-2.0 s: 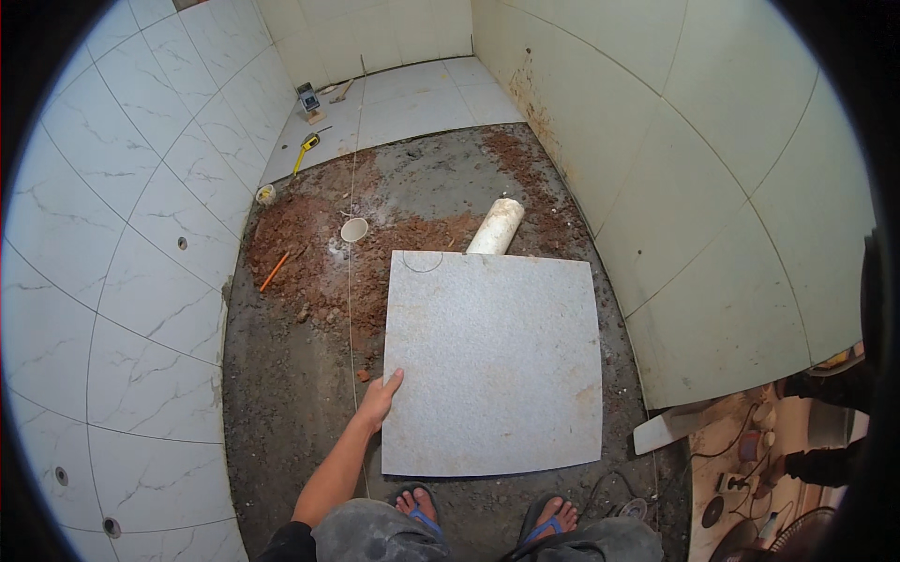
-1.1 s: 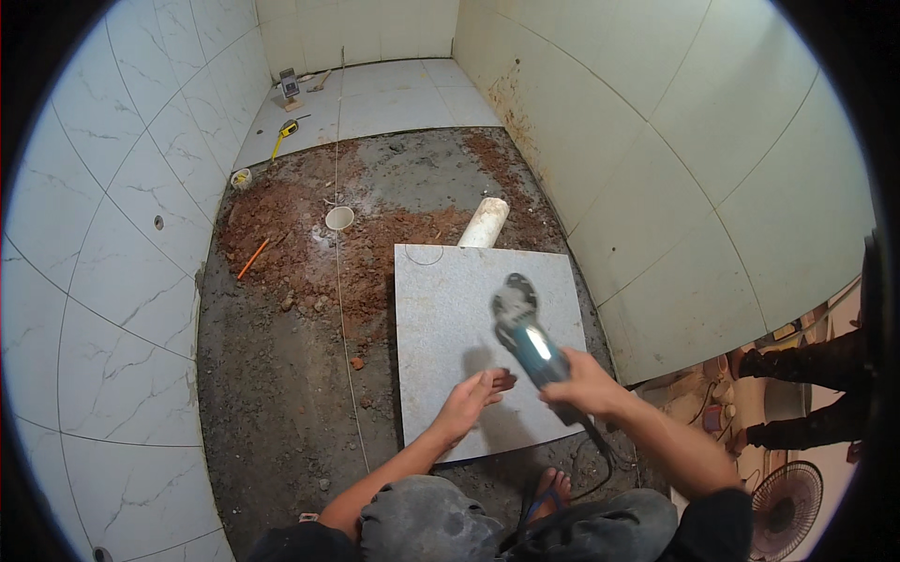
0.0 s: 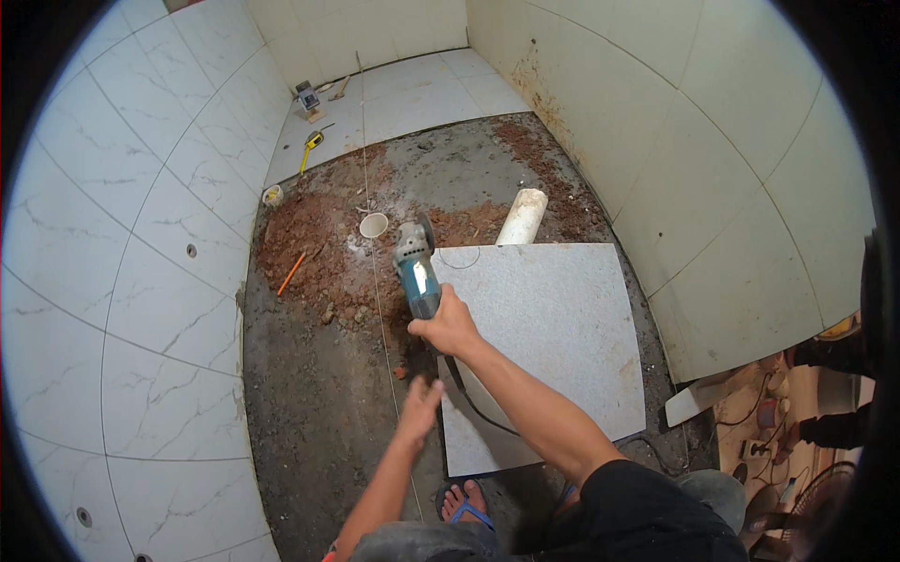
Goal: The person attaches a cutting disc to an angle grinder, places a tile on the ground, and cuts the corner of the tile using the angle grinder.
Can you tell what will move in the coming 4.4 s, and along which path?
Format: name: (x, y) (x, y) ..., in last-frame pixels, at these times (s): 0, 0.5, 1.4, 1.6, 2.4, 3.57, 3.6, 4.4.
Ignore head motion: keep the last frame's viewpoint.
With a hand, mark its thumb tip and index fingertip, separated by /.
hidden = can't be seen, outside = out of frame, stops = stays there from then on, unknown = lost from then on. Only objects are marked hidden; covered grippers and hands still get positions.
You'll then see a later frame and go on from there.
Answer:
teal angle grinder: (418, 275) (418, 260) (415, 262) (418, 261) (418, 268) (428, 286) (427, 286) (438, 288)
left hand: (437, 382)/(430, 376) (458, 411)/(441, 397) (452, 413)/(442, 399) (453, 413)/(444, 399) (452, 410)/(442, 393) stops
right hand: (413, 326)/(438, 298) (400, 292)/(433, 277) (394, 292)/(428, 281) (397, 290)/(430, 280) (401, 300)/(435, 286) (420, 327)/(448, 303) (421, 327)/(448, 303) (442, 334)/(462, 306)

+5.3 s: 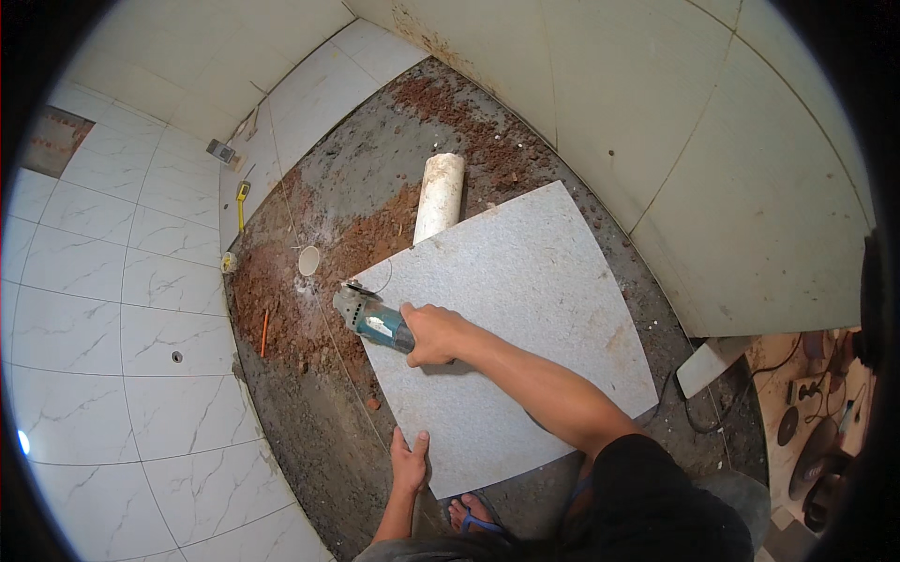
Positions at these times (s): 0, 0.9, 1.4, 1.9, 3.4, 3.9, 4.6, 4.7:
teal angle grinder: (381, 325) (401, 313) (408, 296) (336, 332) (364, 287) (365, 289) (356, 291) (353, 291)
left hand: (424, 431)/(417, 421) (425, 435)/(415, 425) (424, 440)/(414, 428) (336, 367)/(339, 359) (383, 289)/(369, 301) (385, 296)/(367, 307) (370, 304)/(350, 302) (369, 308)/(349, 300)
right hand: (416, 362)/(416, 322) (456, 329)/(437, 299) (467, 291)/(439, 275) (357, 382)/(369, 341) (369, 354)/(393, 300) (365, 358)/(393, 307) (326, 351)/(377, 310) (319, 348)/(373, 310)

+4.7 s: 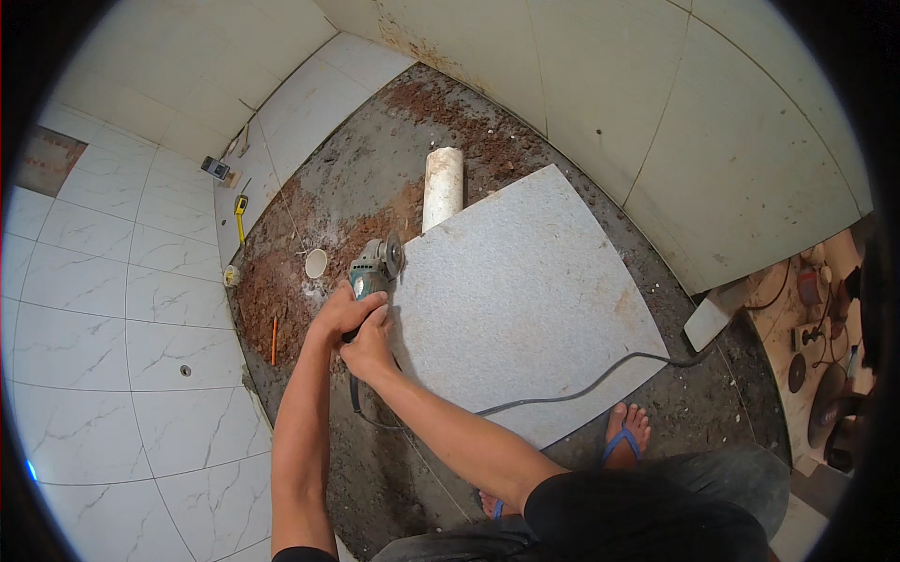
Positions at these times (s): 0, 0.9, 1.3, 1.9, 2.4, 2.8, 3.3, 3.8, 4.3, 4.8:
teal angle grinder: (367, 282) (353, 283) (370, 272) (339, 309) (387, 317) (416, 257) (432, 253) (428, 263) stops
left hand: (385, 296)/(362, 293) (365, 306)/(347, 282) (363, 301)/(351, 273) (351, 300)/(358, 302) (391, 332)/(397, 325) (419, 352)/(416, 346) (438, 370)/(426, 352) (446, 380)/(431, 347) stops
right hand: (336, 342)/(387, 301) (300, 324)/(354, 301) (313, 300)/(334, 292) (371, 362)/(375, 302) (411, 360)/(407, 321) (423, 281)/(422, 263) (427, 279)/(437, 256) (419, 286)/(428, 259) stops

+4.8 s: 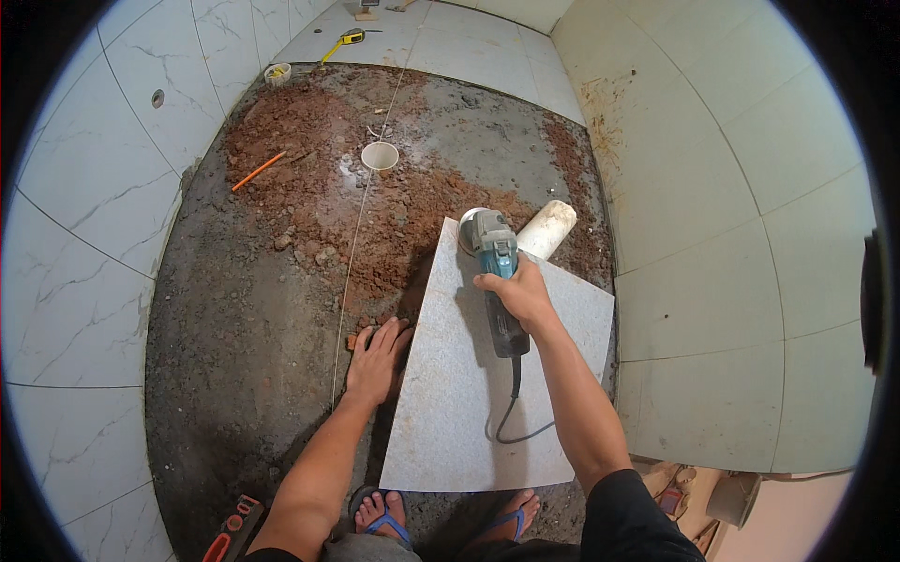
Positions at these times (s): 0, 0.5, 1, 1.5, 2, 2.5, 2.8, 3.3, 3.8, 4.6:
teal angle grinder: (498, 271) (498, 272) (497, 269) (498, 266) (501, 266) (503, 269) (507, 267) (511, 262) (515, 257) (519, 247)
right hand: (479, 280)/(497, 266) (478, 281)/(495, 270) (479, 281)/(492, 268) (480, 281)/(492, 271) (484, 284)/(500, 268) (489, 287)/(505, 268) (496, 287)/(511, 261) (508, 288)/(515, 254) (519, 285)/(520, 250) (535, 275)/(524, 238)

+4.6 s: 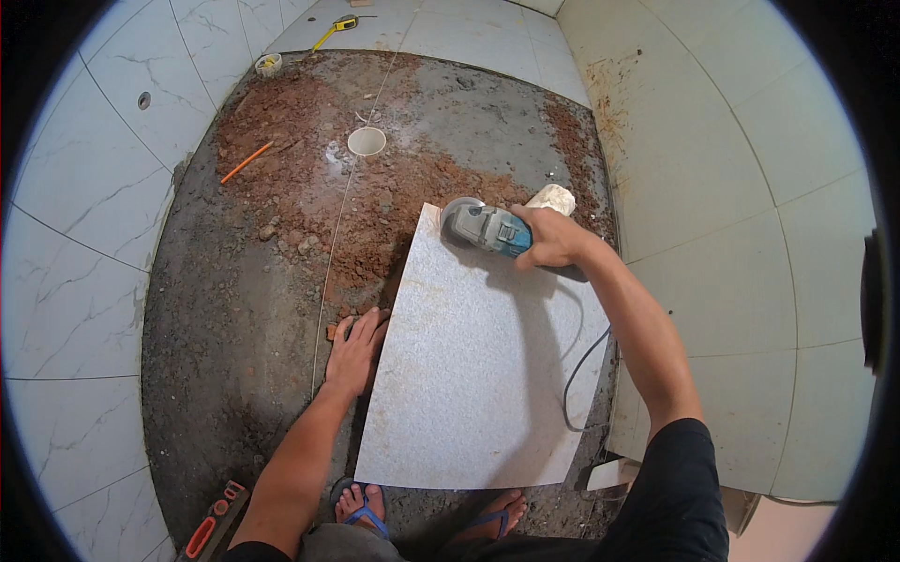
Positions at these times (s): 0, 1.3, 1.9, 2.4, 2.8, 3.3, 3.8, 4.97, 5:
teal angle grinder: (508, 235) (523, 185) (415, 236) (421, 231) (426, 231) (429, 233) (428, 238) stops
left hand: (381, 350)/(385, 319) (362, 334)/(365, 312) (392, 244)/(375, 249) (392, 235)/(374, 249) (399, 235)/(381, 251) (409, 239)/(387, 255) (409, 245)/(389, 263) (405, 254)/(387, 268) (405, 253)/(388, 267)
right hand: (525, 265)/(515, 225) (507, 211)/(516, 189) (394, 219)/(409, 248) (407, 217)/(415, 245) (410, 217)/(419, 246) (413, 220)/(422, 247) (410, 227)/(424, 250) (409, 234)/(423, 254) (410, 234)/(424, 254)

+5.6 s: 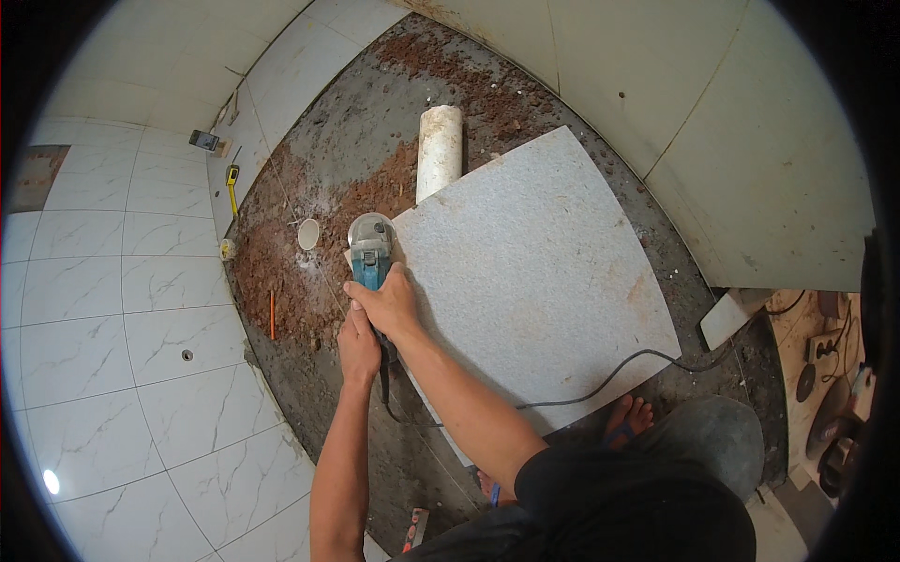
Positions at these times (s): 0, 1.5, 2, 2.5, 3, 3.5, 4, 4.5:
left hand: (354, 301)/(370, 306) (344, 303)/(359, 305) (345, 304)/(359, 305) (342, 307)/(355, 309) (340, 306)/(354, 308) (338, 305)/(353, 309) stops
right hand: (349, 287)/(385, 279) (343, 285)/(379, 282) (343, 286)/(376, 284) (341, 288)/(375, 286) (338, 288)/(373, 284) (337, 285)/(373, 285) stops

